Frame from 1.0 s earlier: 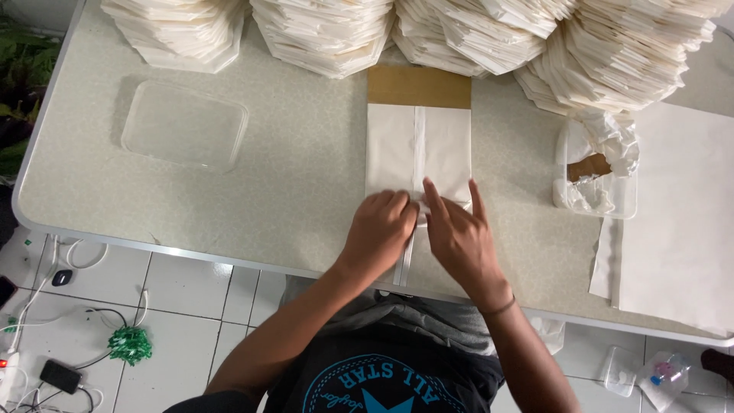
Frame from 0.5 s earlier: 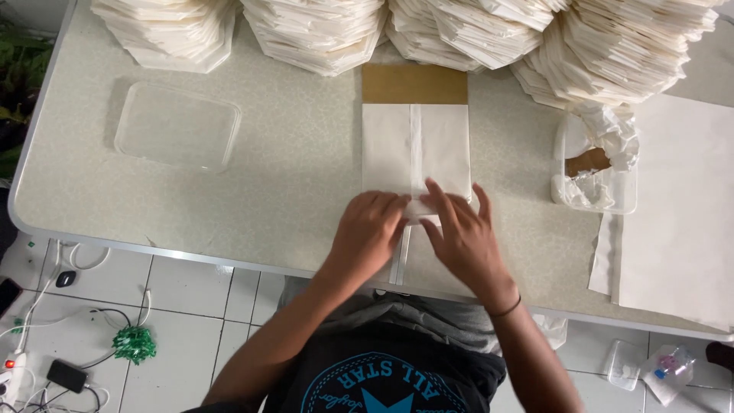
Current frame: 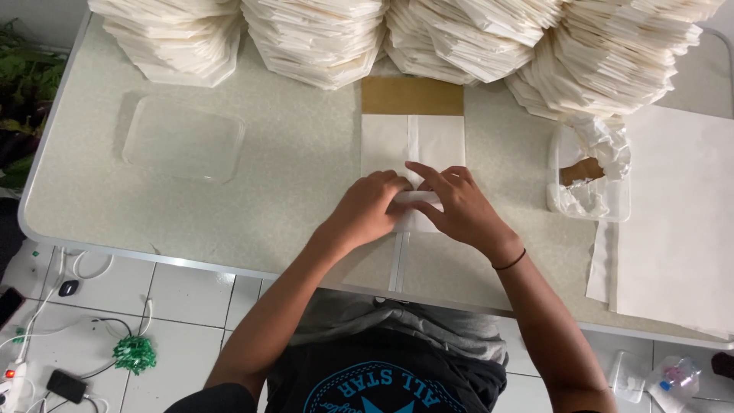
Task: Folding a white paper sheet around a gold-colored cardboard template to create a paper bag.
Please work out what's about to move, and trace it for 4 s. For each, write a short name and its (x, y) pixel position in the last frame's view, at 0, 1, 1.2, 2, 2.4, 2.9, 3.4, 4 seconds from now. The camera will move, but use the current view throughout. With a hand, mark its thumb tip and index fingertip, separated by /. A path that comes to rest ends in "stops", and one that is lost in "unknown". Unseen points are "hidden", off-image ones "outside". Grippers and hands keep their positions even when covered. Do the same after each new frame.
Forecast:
white folded paper sheet: (414, 161) (414, 167) (413, 166) (413, 168) (413, 168) (413, 167) (414, 174) (414, 182)
left hand: (408, 205)/(410, 195) (408, 201)/(409, 188) (408, 203)/(409, 188) (408, 204)/(414, 195) (410, 214)/(418, 197) (408, 215)/(412, 200) (404, 251)/(409, 223) (398, 278)/(409, 238)
right hand: (415, 207)/(407, 165) (422, 232)/(421, 185) (421, 223)/(427, 177) (419, 213)/(420, 186) (419, 212)/(428, 185) (423, 211)/(413, 181) (413, 249)/(409, 207) (458, 223)/(494, 189)

